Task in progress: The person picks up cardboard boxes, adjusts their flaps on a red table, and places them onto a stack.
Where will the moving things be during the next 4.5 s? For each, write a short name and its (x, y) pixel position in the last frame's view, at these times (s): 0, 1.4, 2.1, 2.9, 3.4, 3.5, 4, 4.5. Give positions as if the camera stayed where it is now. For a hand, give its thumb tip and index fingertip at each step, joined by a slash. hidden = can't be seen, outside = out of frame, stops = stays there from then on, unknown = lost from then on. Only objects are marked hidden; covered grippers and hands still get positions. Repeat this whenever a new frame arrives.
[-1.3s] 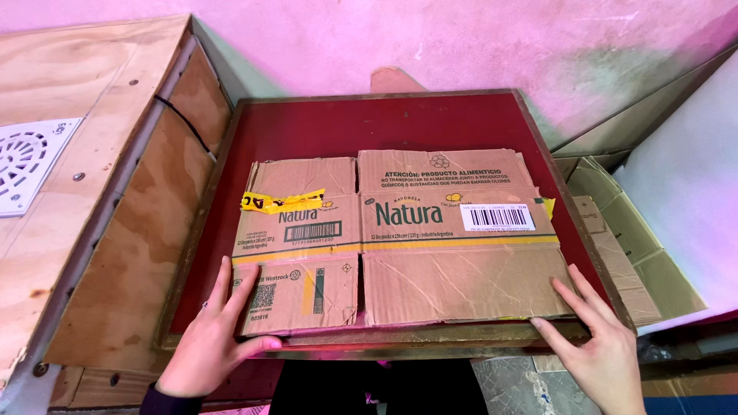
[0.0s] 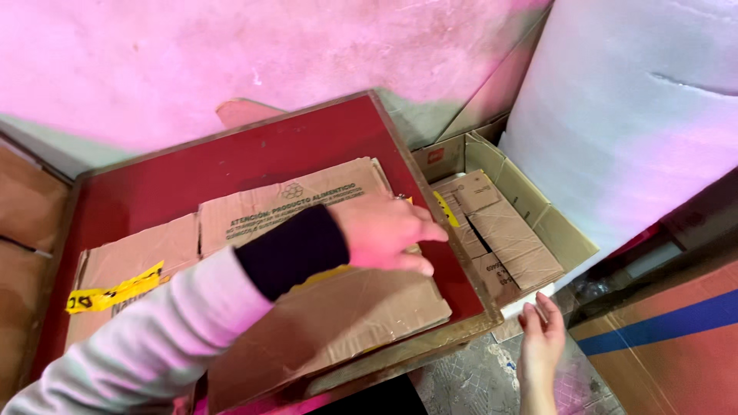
cardboard box with yellow Acindar tape: (494, 240) (525, 239) (555, 165) (26, 346) (56, 354) (75, 343) outside outside
left hand: (433, 275)/(443, 238) (474, 202)/(464, 200) (397, 170)/(396, 80) outside (107, 393)/(141, 253) (119, 388)/(157, 245) outside/(39, 285) outside
right hand: (528, 306)/(538, 295) (539, 310)/(555, 328) (587, 329)/(622, 278) (297, 284)/(299, 222) (171, 237)/(161, 169) (170, 237)/(165, 174) (142, 136)/(149, 153) outside

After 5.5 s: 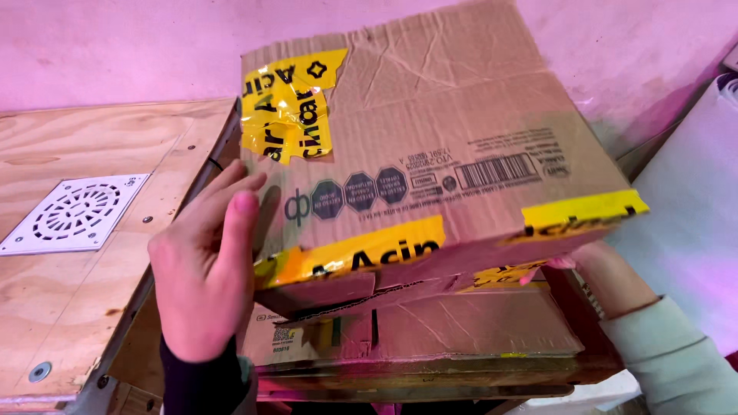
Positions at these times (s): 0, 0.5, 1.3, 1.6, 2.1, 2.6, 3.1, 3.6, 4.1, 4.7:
cardboard box with yellow Acindar tape: (427, 173) (411, 201) (404, 199) (424, 211) (419, 222) (413, 230) (415, 263) (417, 268) (413, 287) (409, 287)
left hand: (247, 195)/(264, 180) (406, 288)/(398, 285) (411, 299)/(412, 301) (410, 341)/(418, 335) (367, 363)/(360, 341) (322, 342)/(318, 302) (299, 359)/(300, 327) (244, 287)/(248, 283) (246, 323)/(230, 288) (240, 336)/(223, 299)
right hand: (513, 233)/(503, 231) (591, 182)/(582, 156) (429, 273)/(407, 196) (461, 285)/(429, 189) (521, 284)/(448, 215) (569, 282)/(494, 235) (527, 370)/(506, 290) (549, 296)/(564, 248) (556, 319)/(567, 264) (561, 330)/(567, 269)

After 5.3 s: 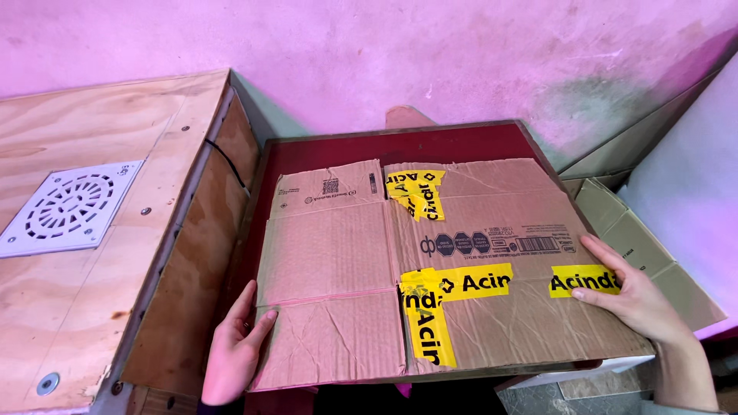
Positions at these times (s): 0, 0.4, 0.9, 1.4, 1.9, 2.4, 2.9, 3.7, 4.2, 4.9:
cardboard box with yellow Acindar tape: (432, 267) (434, 266) (424, 261) (424, 261) (424, 261) (424, 261) (424, 261) (419, 249) (405, 211) (431, 174)
left hand: (273, 314)/(253, 282) (272, 317)/(250, 285) (325, 341)/(339, 300) (226, 266)/(277, 231) (232, 270)/(280, 241) (229, 271)/(273, 240) (227, 330)/(279, 362) (307, 363)/(244, 300) (235, 322)/(227, 273) (278, 250)/(245, 214)
right hand: (574, 293)/(579, 238) (584, 299)/(589, 252) (587, 349)/(553, 315) (618, 217)/(545, 195) (607, 224)/(539, 206) (612, 226)/(545, 204) (612, 260)/(575, 289) (565, 330)/(575, 249) (590, 275)/(569, 236) (629, 241)/(631, 278)

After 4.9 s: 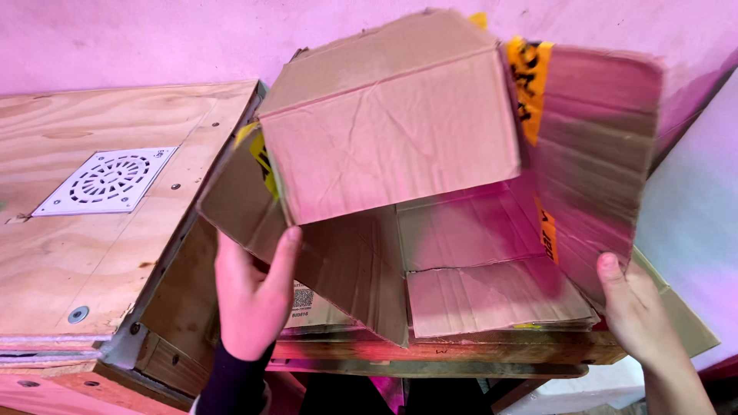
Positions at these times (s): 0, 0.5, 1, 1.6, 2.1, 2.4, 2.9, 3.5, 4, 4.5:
cardboard box with yellow Acindar tape: (432, 184) (444, 171) (480, 169) (458, 161) (478, 160) (472, 173) (470, 163) (443, 173) (438, 184) (432, 196)
left hand: (295, 229)/(270, 196) (378, 294)/(343, 360) (447, 307)/(402, 363) (48, 172)/outside (311, 140)/(361, 124) (211, 205)/(346, 219) (277, 141)/(228, 139) (301, 129)/(283, 27) (396, 228)/(333, 160) (399, 200)/(354, 135)
right hand: (609, 256)/(613, 294) (640, 58)/(637, 78) outside (460, 22)/(512, 7) (467, 23)/(516, 12) (453, 24)/(498, 16) outside (486, 12)/(501, 28) outside/(501, 11) outside

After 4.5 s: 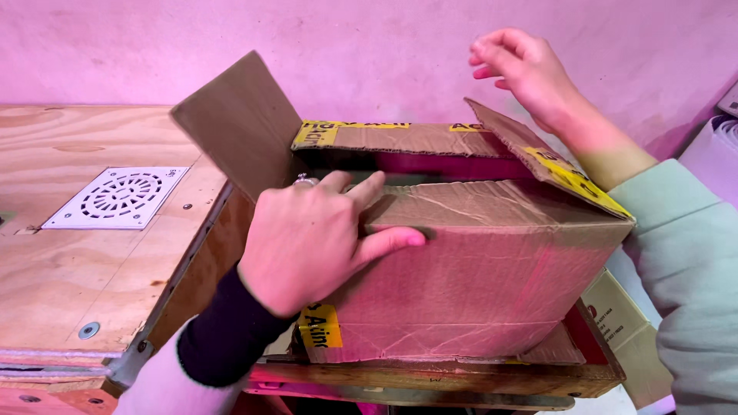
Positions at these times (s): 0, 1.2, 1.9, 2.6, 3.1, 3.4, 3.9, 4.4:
cardboard box with yellow Acindar tape: (444, 236) (443, 218) (440, 228) (452, 224) (454, 210) (436, 230) (435, 225) (436, 223)
left hand: (421, 245)/(378, 179) (412, 274)/(386, 193) (420, 267)/(376, 193) (323, 176)/(325, 127) (362, 255)/(355, 185) (374, 287)/(366, 216) (382, 294)/(391, 207) (369, 288)/(391, 209)
right hand: (476, 45)/(474, 53) (486, 77)/(514, 80) (493, 108)/(496, 97) (533, 170)/(527, 127) (502, 278)/(570, 191) (490, 300)/(535, 239) (414, 306)/(409, 286) (393, 300)/(393, 283)

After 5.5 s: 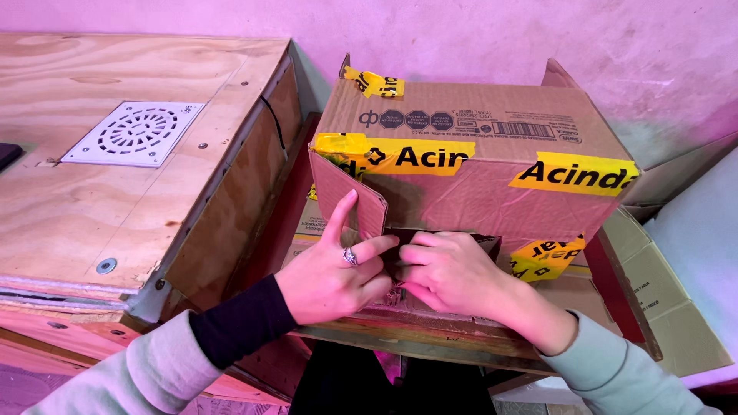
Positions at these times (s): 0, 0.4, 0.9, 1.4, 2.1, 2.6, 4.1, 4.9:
cardboard box with yellow Acindar tape: (461, 179) (464, 177) (471, 172) (495, 174) (485, 180) (509, 162) (487, 206) (466, 206)
left hand: (387, 278)/(373, 282) (378, 274)/(365, 282) (388, 259)/(382, 267) (407, 243)/(401, 203) (377, 267)/(319, 158) (372, 240)/(365, 190) (438, 288)/(436, 231) (427, 276)/(426, 233)
right hand: (400, 282)/(425, 282) (398, 292)/(410, 282) (401, 290)/(406, 284) (400, 271)/(418, 263) (679, 229)/(701, 194) (736, 251)/(671, 186) (646, 96)/(610, 88) (539, 126)/(554, 89)

